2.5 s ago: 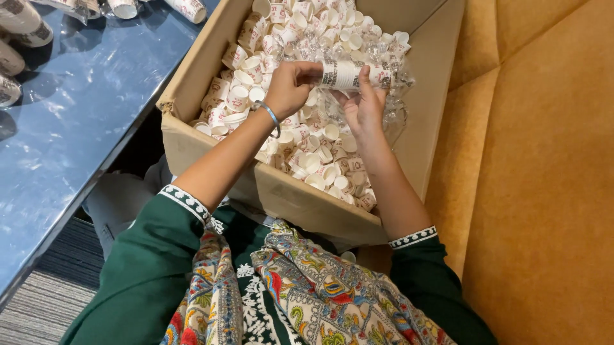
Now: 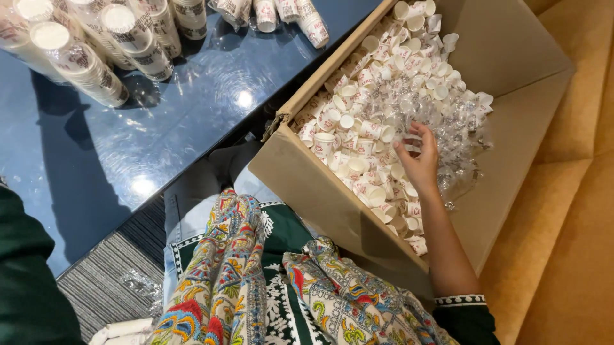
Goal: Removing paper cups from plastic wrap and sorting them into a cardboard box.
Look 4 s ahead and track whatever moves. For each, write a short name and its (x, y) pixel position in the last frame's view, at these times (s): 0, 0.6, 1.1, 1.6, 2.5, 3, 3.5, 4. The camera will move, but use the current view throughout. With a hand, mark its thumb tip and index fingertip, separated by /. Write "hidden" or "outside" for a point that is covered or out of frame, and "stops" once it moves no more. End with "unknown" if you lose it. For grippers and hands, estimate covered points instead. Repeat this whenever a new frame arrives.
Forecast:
crumpled clear plastic wrap: (443, 129) (443, 129) (443, 129) (443, 129) (443, 129) (473, 125) (469, 138) (520, 77)
left hand: (80, 1)/outside (71, 25)/(66, 22) unknown
right hand: (396, 144)/(412, 124) (397, 146)/(411, 127) (396, 147)/(408, 129) (384, 150)/(390, 135) (365, 116)/(368, 99) (427, 108)/(420, 92) (463, 142)/(464, 124) (356, 68)/(362, 60)

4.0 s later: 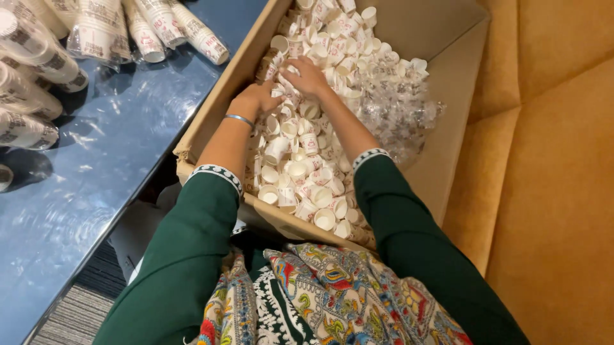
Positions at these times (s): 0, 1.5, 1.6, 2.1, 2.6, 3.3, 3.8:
nested stack of white paper cups: hidden hidden hidden (320, 84) (295, 74) (310, 95) (302, 89)
left hand: (281, 101)/(271, 83) (294, 65)/(278, 74) (295, 68)/(278, 77) (321, 70)/(323, 79) (300, 59)/(300, 72) (316, 81)/(320, 87) (305, 79)/(303, 82)
right hand: (282, 75)/(286, 66) (301, 122)/(291, 112) (292, 134)/(282, 123) (330, 86)/(325, 80) (292, 133)/(296, 118) (312, 110)/(327, 81) (320, 138)/(321, 124)

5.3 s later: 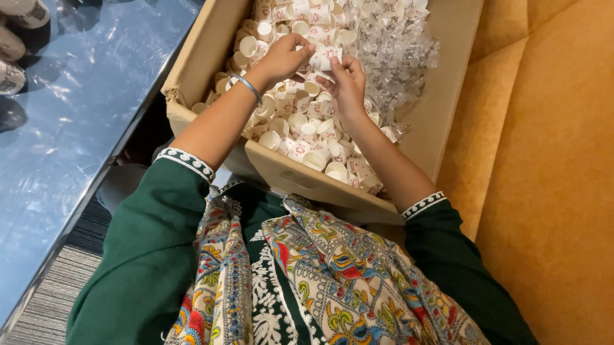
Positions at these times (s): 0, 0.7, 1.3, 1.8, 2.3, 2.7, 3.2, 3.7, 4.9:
left hand: (314, 46)/(309, 51) (304, 48)/(292, 46) (310, 47)/(303, 52) (313, 49)/(308, 54) (294, 30)/(302, 37) (295, 36)/(306, 42) (302, 45)/(308, 53) (305, 41)/(305, 49) (306, 36)/(303, 41)
right hand: (334, 58)/(336, 62) (328, 110)/(329, 89) (332, 58)/(338, 48) (314, 69)/(315, 53) (270, 112)/(270, 96) (303, 93)/(306, 89) (324, 82)/(329, 79) (333, 61)/(328, 65) (340, 55)/(340, 65)

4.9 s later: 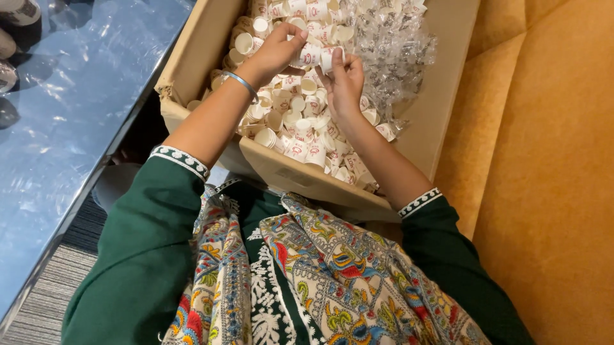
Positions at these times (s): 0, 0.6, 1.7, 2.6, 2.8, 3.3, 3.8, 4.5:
white paper cup with red print: hidden hidden hidden hidden hidden hidden (319, 80) (331, 54)
left hand: (306, 33)/(303, 37) (308, 33)/(304, 35) (312, 49)/(307, 51) (310, 41)/(301, 39) (319, 46)/(317, 47) (323, 55)/(314, 46) (319, 52)/(308, 45) (321, 43)/(312, 44)
right hand: (340, 52)/(340, 63) (340, 53)/(332, 58) (308, 77)/(325, 56) (328, 70)/(326, 59) (338, 64)/(330, 48) (317, 85)/(320, 83) (306, 89)/(318, 74) (331, 57)/(334, 38)

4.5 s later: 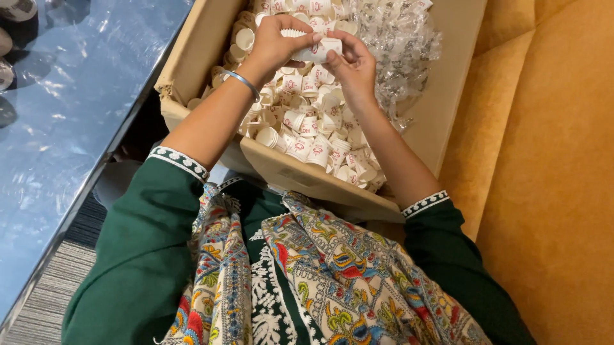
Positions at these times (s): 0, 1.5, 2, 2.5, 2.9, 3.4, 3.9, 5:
nested stack of white paper cups: (309, 48) (307, 47) (308, 52) (308, 55) (307, 62) (314, 73) (306, 58) (302, 44)
left hand: (319, 38)/(310, 39) (315, 49)/(307, 49) (318, 56)/(308, 51) (317, 60)/(305, 51) (314, 66)/(305, 56) (321, 76)/(320, 63) (317, 58)/(309, 52) (309, 43)/(305, 40)
right hand: (329, 52)/(332, 33) (332, 62)/(329, 62) (327, 102)/(330, 100) (323, 92)/(321, 88) (319, 87)/(327, 84) (342, 48)/(339, 22) (312, 113)/(313, 88) (302, 100)/(299, 91)

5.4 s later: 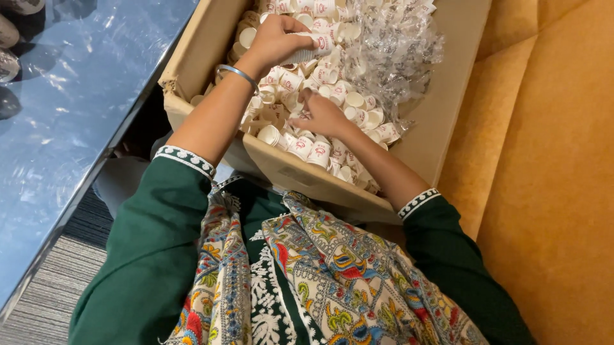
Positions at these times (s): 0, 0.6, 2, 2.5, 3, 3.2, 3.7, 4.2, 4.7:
nested stack of white paper cups: (309, 47) (311, 52) hidden (311, 35) (313, 49) (302, 59) (315, 65) (284, 22) (305, 38)
large cardboard box: (320, 90) (320, 90) (320, 90) (320, 90) (320, 90) (320, 90) (332, 71) (327, 79) (327, 79)
left hand: (313, 45)/(310, 41) (317, 49)/(314, 43) (301, 13)/(275, 14) (323, 47)/(307, 25) (324, 62)/(309, 38) (313, 73)/(301, 54) (323, 77)/(308, 60) (298, 28)/(277, 13) (317, 48)/(298, 30)
right hand: (294, 121)/(304, 102) (358, 46)/(355, 51) (329, 79)/(323, 72) (306, 130)/(305, 104) (300, 134)/(308, 112) (299, 129)/(297, 101) (307, 113)/(297, 97) (305, 130)/(301, 104) (301, 112)/(307, 99)

